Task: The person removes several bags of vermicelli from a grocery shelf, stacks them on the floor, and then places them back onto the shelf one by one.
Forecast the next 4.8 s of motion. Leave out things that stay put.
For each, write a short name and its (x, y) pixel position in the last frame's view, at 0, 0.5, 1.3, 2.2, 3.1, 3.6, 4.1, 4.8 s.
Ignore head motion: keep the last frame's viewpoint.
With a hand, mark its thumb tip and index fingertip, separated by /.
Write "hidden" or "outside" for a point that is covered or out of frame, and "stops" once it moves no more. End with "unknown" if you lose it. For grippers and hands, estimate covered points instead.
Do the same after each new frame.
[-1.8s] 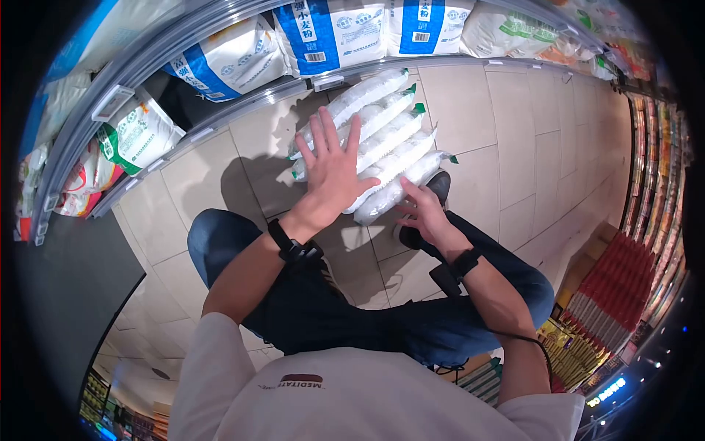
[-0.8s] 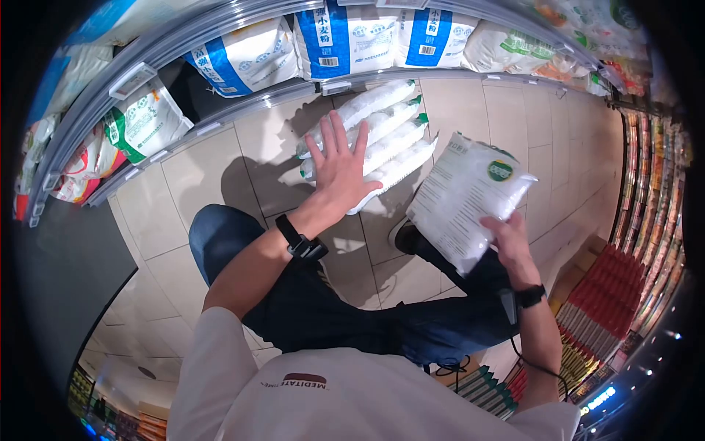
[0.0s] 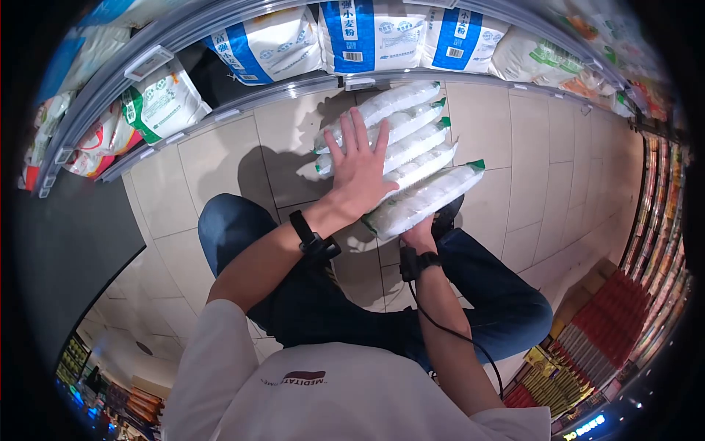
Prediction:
left hand: (394, 185)/(384, 120) (405, 207)/(397, 137) (406, 221)/(411, 157) (405, 222)/(411, 158) (404, 221)/(410, 160) (403, 222)/(407, 159) stops
right hand: (429, 192)/(409, 182) (442, 195)/(423, 190) (523, 36)/(525, 12) unknown

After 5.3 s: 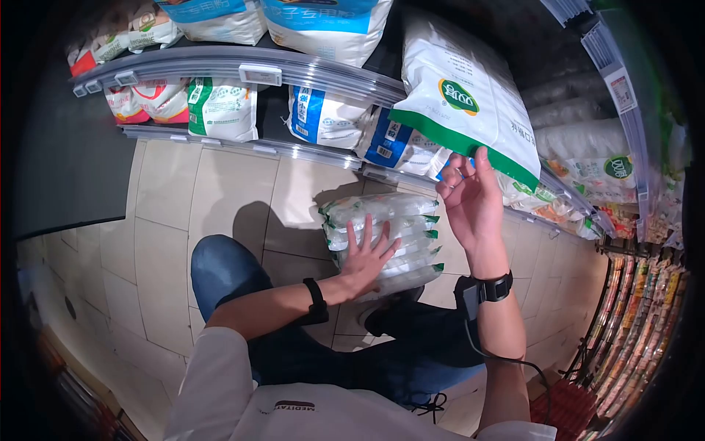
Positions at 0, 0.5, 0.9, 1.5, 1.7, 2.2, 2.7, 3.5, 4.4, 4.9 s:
white and green vermicelli bag: (465, 96) (469, 95) (493, 119) (542, 291) (511, 326) (423, 342) (386, 322) (404, 297) stops
right hand: (485, 148)/(461, 155) (492, 136)/(471, 127) (542, 167)/(515, 135) (562, 366)/(570, 335) (540, 363)/(538, 368) (447, 374)/(449, 369) (422, 321)/(419, 315) (426, 293)/(416, 280) (425, 305)/(411, 298) (530, 248)/(531, 247)

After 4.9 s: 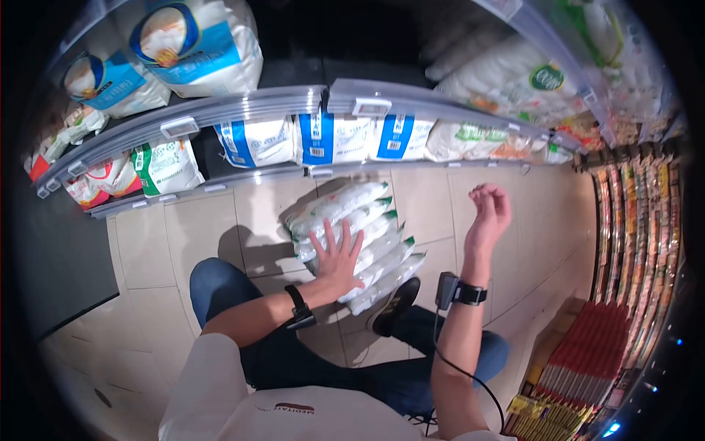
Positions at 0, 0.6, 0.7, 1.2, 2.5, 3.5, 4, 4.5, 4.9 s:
white and green vermicelli bag: hidden hidden hidden hidden (356, 17) (359, 87) (364, 96) (369, 99) (369, 98)
right hand: (483, 190)/(484, 189) (389, 22)/outside outside outside (342, 30)/(345, 35) (412, 135)/(397, 142) (430, 137)/(416, 129) (391, 142)/(377, 149) (372, 150)/(358, 155)

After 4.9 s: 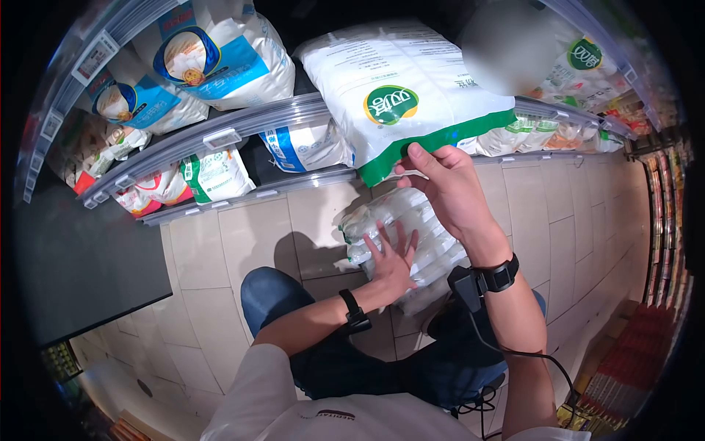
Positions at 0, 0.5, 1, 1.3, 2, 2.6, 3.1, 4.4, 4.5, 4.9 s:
white and green vermicelli bag: (382, 212) (382, 212) (382, 212) (382, 212) (382, 212) (382, 212) (391, 200) (381, 184) (380, 181) (371, 186)
white and green vermicelli bag: (393, 230) (393, 230) (393, 230) (393, 230) (393, 230) (393, 230) (393, 230) (387, 213) (389, 212) (386, 222)
white and green vermicelli bag: (408, 245) (408, 245) (408, 245) (408, 245) (408, 245) (408, 245) (408, 245) (395, 229) stops
white and green vermicelli bag: (422, 259) (422, 259) (422, 259) (422, 259) (422, 259) (422, 259) (422, 259) (407, 246) stops
white and green vermicelli bag: (433, 272) (433, 272) (433, 272) (433, 272) (433, 272) (433, 272) (433, 272) (422, 260) stops
white and green vermicelli bag: (434, 291) (434, 291) (434, 291) (434, 291) (434, 291) (434, 291) (434, 291) (439, 275) (441, 275) (446, 278)
white and green vermicelli bag: (403, 94) (403, 96) (428, 103) (486, 191) (504, 332) (450, 336) (441, 302) (448, 286) (449, 287) (451, 292)
left hand: (415, 286)/(414, 232) (415, 287)/(413, 232) (416, 287)/(413, 232) (417, 286)/(415, 235) (412, 283)/(413, 231) (412, 284)/(418, 231) (427, 244)/(402, 204) (385, 202)/(366, 187) (378, 202)/(362, 184) (349, 223)/(341, 191)
right hand: (412, 147)/(399, 154) (434, 130)/(409, 136) (491, 125)/(473, 98) (595, 257)/(573, 216) (536, 353)/(538, 345) (493, 324)/(489, 322) (476, 282)/(474, 275) (454, 275)/(458, 269) (440, 285)/(461, 268) (441, 283)/(473, 254)

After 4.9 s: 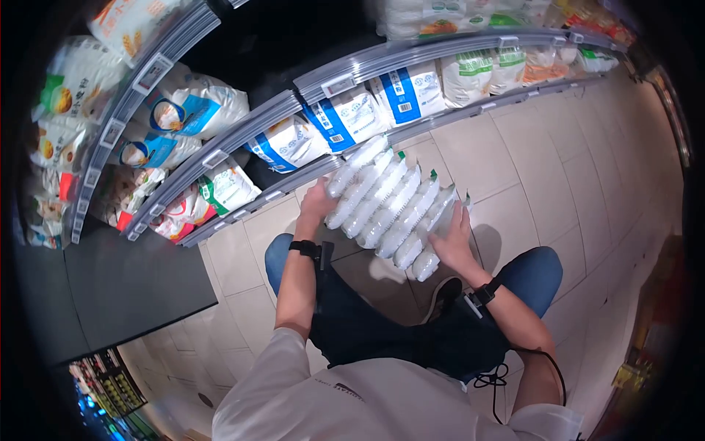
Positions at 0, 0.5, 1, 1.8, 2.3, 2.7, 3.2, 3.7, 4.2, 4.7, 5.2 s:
white and green vermicelli bag: (356, 165) (350, 168) (346, 169) (342, 176) (336, 169) (300, 168) (392, 200) (460, 151) (394, 104) (312, 35) (322, 17)
white and green vermicelli bag: (360, 190) (362, 187) (365, 184) (333, 177) stops
white and green vermicelli bag: (373, 198) (373, 198) (372, 198) (356, 195) stops
white and green vermicelli bag: (389, 208) (388, 209) (386, 213) (369, 209) stops
white and green vermicelli bag: (408, 217) (413, 219) (415, 224) (393, 212) stops
white and green vermicelli bag: (425, 228) (427, 232) (427, 238) (411, 221) stops
white and green vermicelli bag: (439, 243) (446, 243) (445, 246) (428, 231) stops
left hand: (337, 200)/(326, 175) (336, 200)/(330, 179) (331, 214)/(313, 202) (325, 209)/(316, 213) (326, 171)/(317, 173) (279, 155)/(277, 167) (465, 266)/(459, 254) (441, 207)/(423, 161) (350, 135)/(322, 115) (331, 151)/(284, 120) (339, 168)/(309, 138)
right hand: (430, 236)/(458, 202) (432, 229)/(432, 192) (422, 218)/(423, 187) (420, 202)/(421, 161) (416, 200)/(412, 165) (410, 198)/(404, 171) (457, 169)/(410, 184) (496, 202)/(476, 164) (415, 96)/(407, 83) outside outside

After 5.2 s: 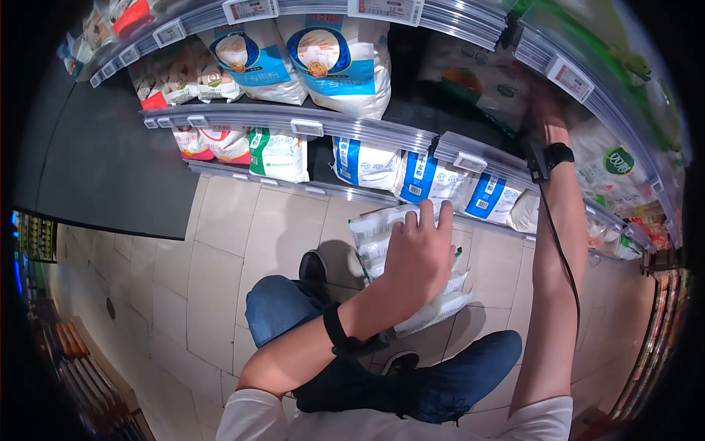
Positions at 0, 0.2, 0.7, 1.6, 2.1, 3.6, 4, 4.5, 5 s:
left hand: (446, 250)/(443, 207) (441, 255)/(440, 215) (441, 262)/(440, 224) (442, 265)/(442, 234) (433, 284)/(443, 257) (425, 291)/(431, 272) (431, 286)/(433, 268) (431, 312)/(432, 293) (449, 315)/(446, 299)
right hand: (521, 68)/(523, 57) (521, 66)/(525, 55) (500, 71)/(507, 57) (448, 57)/(449, 41) (478, 50)/(472, 37) (480, 47)/(496, 37) (461, 52)/(480, 39) (390, 203)/(376, 188) (402, 227)/(379, 205)

